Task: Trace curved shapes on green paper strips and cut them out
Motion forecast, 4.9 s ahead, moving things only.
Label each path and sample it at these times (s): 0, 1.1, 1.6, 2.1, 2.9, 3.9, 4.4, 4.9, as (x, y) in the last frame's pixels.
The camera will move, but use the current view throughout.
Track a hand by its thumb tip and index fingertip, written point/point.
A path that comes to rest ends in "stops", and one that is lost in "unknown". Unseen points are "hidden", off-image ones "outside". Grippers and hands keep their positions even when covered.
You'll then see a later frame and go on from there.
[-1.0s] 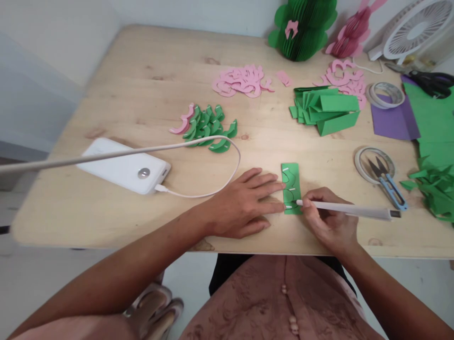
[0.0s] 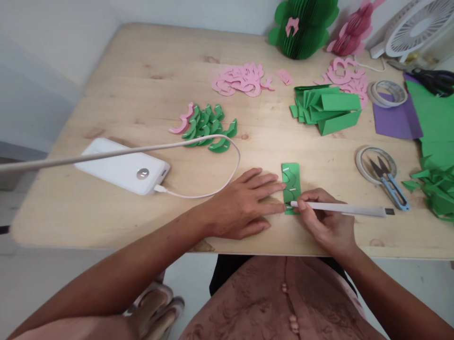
white pen: (340, 208) (343, 212) (346, 212) (349, 212) (346, 213) (342, 209) stops

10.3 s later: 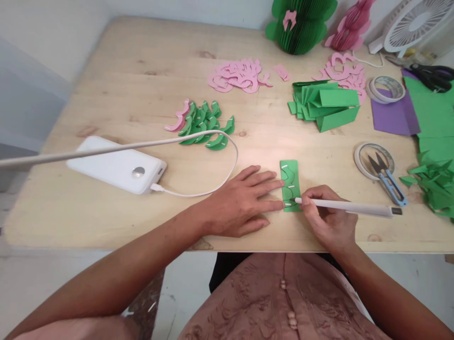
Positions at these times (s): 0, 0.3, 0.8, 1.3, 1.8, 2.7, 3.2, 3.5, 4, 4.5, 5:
white pen: (348, 206) (348, 206) (350, 208) (368, 212) (338, 231) (323, 239) (323, 243) (323, 242) (335, 240) (352, 208) (352, 207)
right hand: (303, 198)/(303, 205) (304, 197)/(304, 204) (306, 197)/(305, 204) (316, 193)/(314, 196) (306, 205)/(299, 194) (304, 212)/(294, 201) (304, 213)/(293, 203) (304, 213)/(294, 202) (308, 210)/(299, 200) (308, 196)/(307, 201) (306, 194)/(305, 200)

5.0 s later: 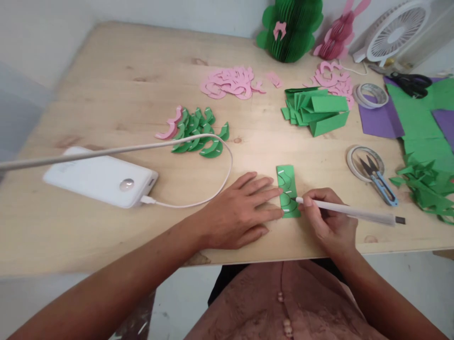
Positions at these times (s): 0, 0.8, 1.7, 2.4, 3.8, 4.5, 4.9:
white pen: (349, 211) (348, 212) (350, 213) (347, 213) (352, 224) (337, 242) (337, 243)
right hand: (304, 199)/(303, 205) (303, 199)/(303, 205) (304, 201)/(304, 208) (300, 204)/(300, 210) (308, 205)/(302, 197) (305, 212)/(296, 202) (305, 213)/(295, 201)

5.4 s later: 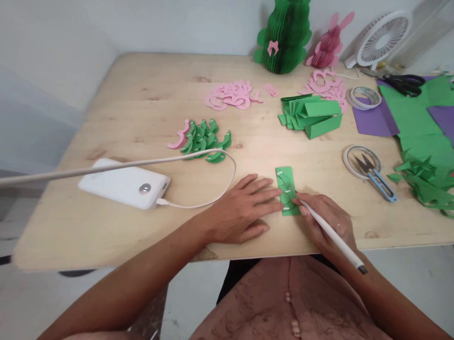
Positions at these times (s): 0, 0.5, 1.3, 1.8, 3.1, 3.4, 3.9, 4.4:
white pen: (332, 234) (331, 234) (328, 244) (336, 238) (335, 234) (353, 215) (333, 205) (331, 205)
right hand: (302, 210)/(293, 199) (302, 209)/(293, 199) (297, 214)/(287, 206) (302, 213)/(292, 206) (310, 212)/(300, 198) (310, 204)/(303, 200) (297, 201)/(296, 207) (295, 201)/(294, 207)

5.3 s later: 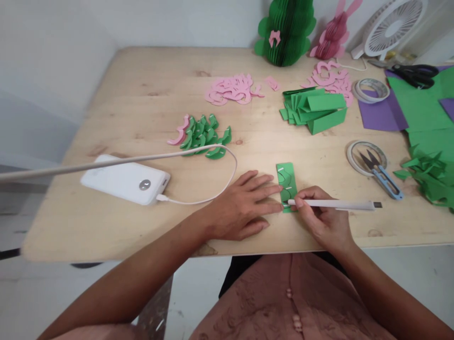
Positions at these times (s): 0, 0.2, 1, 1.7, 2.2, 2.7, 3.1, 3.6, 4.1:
white pen: (333, 203) (332, 203) (329, 231) (320, 231) (319, 229) (315, 225) (327, 227) (351, 217) (350, 216)
green curved paper template: (284, 188) (284, 188) (284, 188) (284, 188) (286, 187) (287, 187) (288, 187) (276, 189) (260, 177)
left hand: (269, 225)/(283, 210) (269, 225)/(283, 211) (269, 225)/(283, 212) (269, 172)/(277, 167) (273, 168)/(280, 170) (277, 171)/(282, 172) (274, 174)/(279, 174) (263, 176)/(265, 175) (245, 157)/(254, 153)
right hand: (296, 199)/(296, 205) (297, 200)/(296, 205) (306, 207)/(298, 197) (308, 211)/(298, 197) (309, 210)/(297, 198) (307, 210)/(296, 198) (315, 211)/(304, 198) (332, 205)/(320, 190) (331, 205)/(319, 192)

